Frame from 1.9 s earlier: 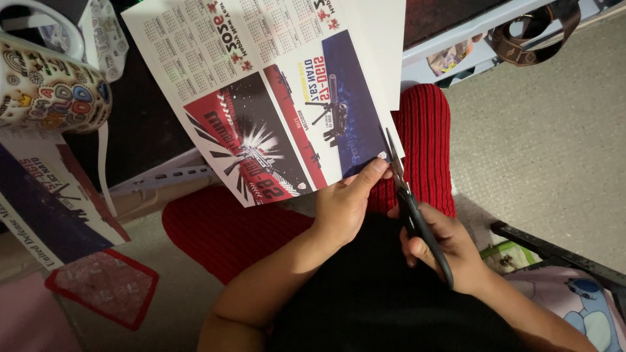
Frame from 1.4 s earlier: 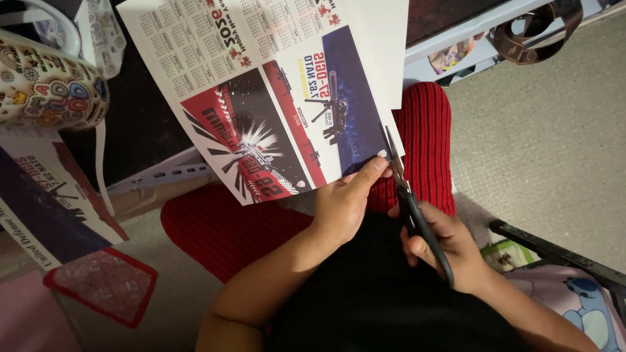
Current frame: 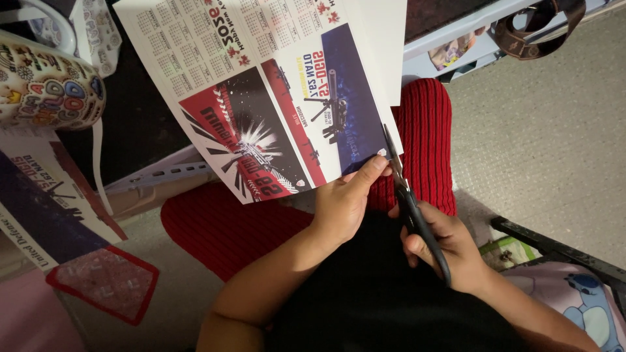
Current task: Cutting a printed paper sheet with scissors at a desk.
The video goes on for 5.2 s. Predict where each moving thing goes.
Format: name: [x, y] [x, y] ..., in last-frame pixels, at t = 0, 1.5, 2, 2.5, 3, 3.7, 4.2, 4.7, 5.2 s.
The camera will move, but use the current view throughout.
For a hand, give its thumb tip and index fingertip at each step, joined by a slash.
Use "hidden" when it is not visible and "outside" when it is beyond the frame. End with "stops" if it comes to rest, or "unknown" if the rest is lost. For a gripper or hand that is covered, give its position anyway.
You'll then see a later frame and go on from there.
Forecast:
printed paper sheet with calendars and graphics: [258, 66] [257, 64] [262, 75] [263, 74] [264, 74] [266, 81] stops
black-handled scissors: [407, 200] [406, 200] [406, 197] [407, 196] [407, 196] [404, 191] [404, 191] [402, 187] [400, 187]
left hand: [380, 163]/[372, 140] [373, 160]/[381, 157] [377, 183]/[382, 164] [376, 168]/[360, 206] [375, 169]/[369, 200] [378, 180]/[371, 167] [378, 182]/[374, 173] [376, 191]/[373, 175] [376, 177]/[371, 159]
right hand: [408, 241]/[391, 217] [405, 240]/[392, 218] [407, 237]/[391, 212] [405, 236]/[391, 214] [405, 235]/[390, 214] [401, 223]/[395, 227] [398, 221]/[395, 228] stops

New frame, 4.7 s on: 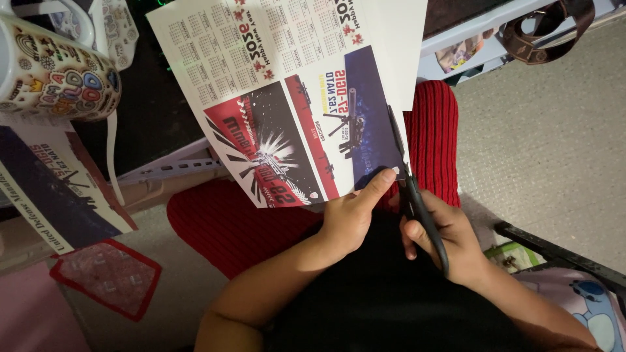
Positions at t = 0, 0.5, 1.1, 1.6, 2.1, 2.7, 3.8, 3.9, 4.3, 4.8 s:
printed paper sheet with calendars and graphics: [283, 79] [282, 81] [282, 83] [284, 84] [293, 84] [287, 92] [280, 121] [281, 120] [278, 114] [292, 119]
left hand: [385, 192]/[382, 176] [386, 178]/[382, 160] [393, 176]/[381, 150] [373, 196]/[364, 183] [224, 185]/[189, 141] [261, 180]/[250, 144] [253, 213]/[233, 196] [250, 217]/[230, 195] [248, 214]/[226, 185] [254, 220]/[235, 191]
right hand: [408, 221]/[399, 221] [405, 221]/[398, 222] [404, 214]/[394, 215] [407, 214]/[399, 216] [409, 224]/[404, 223] [405, 227]/[398, 217] [401, 242]/[390, 196] [408, 246]/[400, 227] [408, 247]/[388, 200] [407, 236]/[409, 174]

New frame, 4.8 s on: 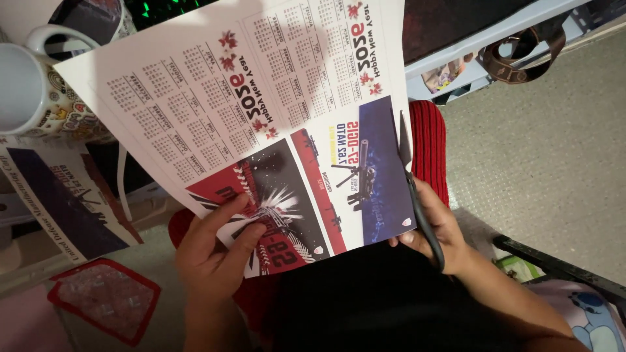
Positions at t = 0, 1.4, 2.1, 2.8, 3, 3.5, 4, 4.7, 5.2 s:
right hand: [403, 235]/[399, 177] [400, 228]/[388, 198] [400, 228]/[386, 200] [401, 228]/[387, 198] [401, 227]/[388, 195] [401, 226]/[386, 197] [399, 223]/[385, 192] [408, 229]/[406, 162] [407, 227]/[414, 159]

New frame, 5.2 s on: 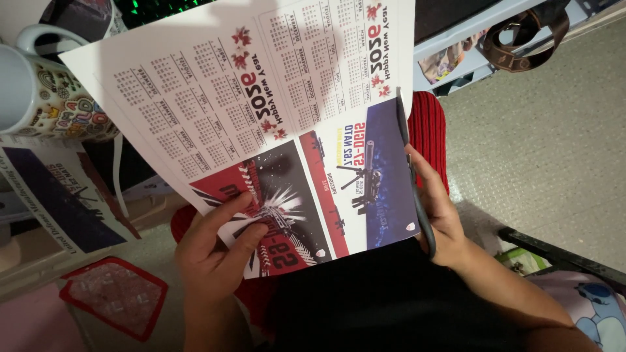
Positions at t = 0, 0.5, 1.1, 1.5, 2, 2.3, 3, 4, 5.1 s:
printed paper sheet with calendars and graphics: [296, 136] [293, 132] [294, 135] [299, 139] [296, 135] [293, 133] [298, 145] [296, 155] [296, 156]
black-handled scissors: [413, 174] [411, 169] [412, 173] [416, 166] [395, 169] [389, 165] [411, 168] stops
left hand: [262, 228]/[243, 199] [261, 226]/[241, 196] [262, 228]/[243, 201] [264, 230]/[244, 204] [272, 203]/[240, 160] [265, 193]/[248, 160] [259, 216]/[236, 194] [243, 212]/[219, 189] [245, 216]/[219, 199]
right hand: [408, 224]/[417, 155] [406, 219]/[410, 148] [406, 217]/[411, 156] [405, 210]/[416, 147] [398, 204]/[388, 152] [393, 204]/[382, 156] [404, 204]/[390, 166] [404, 210]/[389, 174] [402, 212]/[395, 172]

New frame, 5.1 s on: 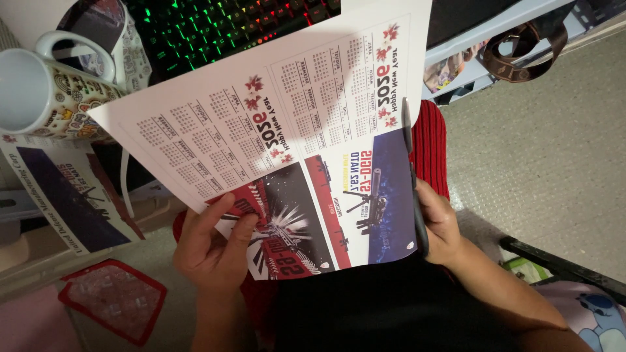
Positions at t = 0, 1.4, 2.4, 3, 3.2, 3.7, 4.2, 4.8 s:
printed paper sheet with calendars and graphics: [301, 159] [308, 164] [314, 167] [318, 170] [318, 170] [322, 172] [318, 163] [305, 164]
black-handled scissors: [413, 176] [417, 165] [422, 150] [428, 131] [427, 129] [434, 116] [423, 95] [469, 43]
left hand: [251, 217]/[227, 200] [257, 222]/[234, 206] [262, 225]/[242, 209] [264, 227]/[246, 210] [266, 227]/[246, 209] [268, 227]/[249, 211] [266, 215]/[249, 196] [248, 214]/[233, 186]
right hand: [405, 215]/[398, 176] [405, 208]/[396, 174] [408, 197]/[397, 165] [410, 189]/[401, 153] [408, 188]/[399, 153] [412, 186]/[405, 146] [406, 167]/[399, 130] [427, 102]/[430, 72]

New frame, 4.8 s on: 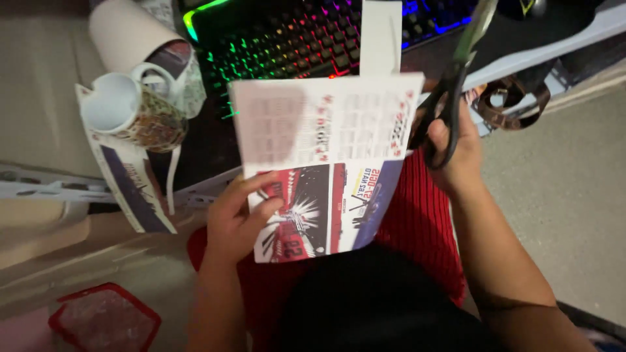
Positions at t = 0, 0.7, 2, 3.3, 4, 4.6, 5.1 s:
printed paper sheet with calendars and graphics: [331, 164] [337, 126] [312, 139] stops
black-handled scissors: [455, 78] [460, 126] [417, 225] [401, 213] [398, 211] stops
left hand: [282, 202]/[273, 177] [255, 209]/[267, 192] [367, 187]/[370, 175] [371, 181]/[365, 160] [370, 180]/[360, 158] stops
right hand: [426, 118]/[428, 99] [409, 134]/[431, 122] [415, 268]/[400, 225] [402, 246]/[387, 221] [399, 243]/[384, 219] [398, 242]/[383, 218] [398, 243]/[387, 231]

